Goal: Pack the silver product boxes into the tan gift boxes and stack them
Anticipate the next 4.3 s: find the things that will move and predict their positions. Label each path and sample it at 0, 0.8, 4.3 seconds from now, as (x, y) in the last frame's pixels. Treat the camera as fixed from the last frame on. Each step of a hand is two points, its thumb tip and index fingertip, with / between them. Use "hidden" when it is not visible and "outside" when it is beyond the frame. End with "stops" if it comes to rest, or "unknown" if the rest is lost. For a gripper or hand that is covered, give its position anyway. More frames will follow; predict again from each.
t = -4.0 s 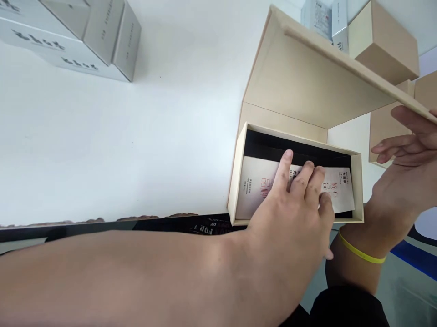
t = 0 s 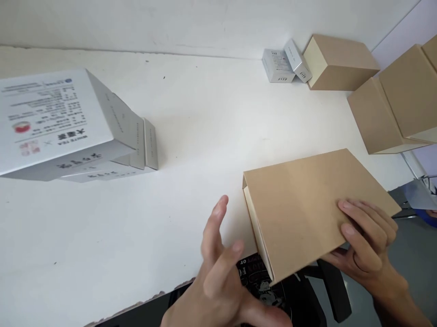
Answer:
tan gift box: (314, 211) (312, 209) outside
right hand: (320, 233)/(332, 237) (317, 233)/(319, 236) outside

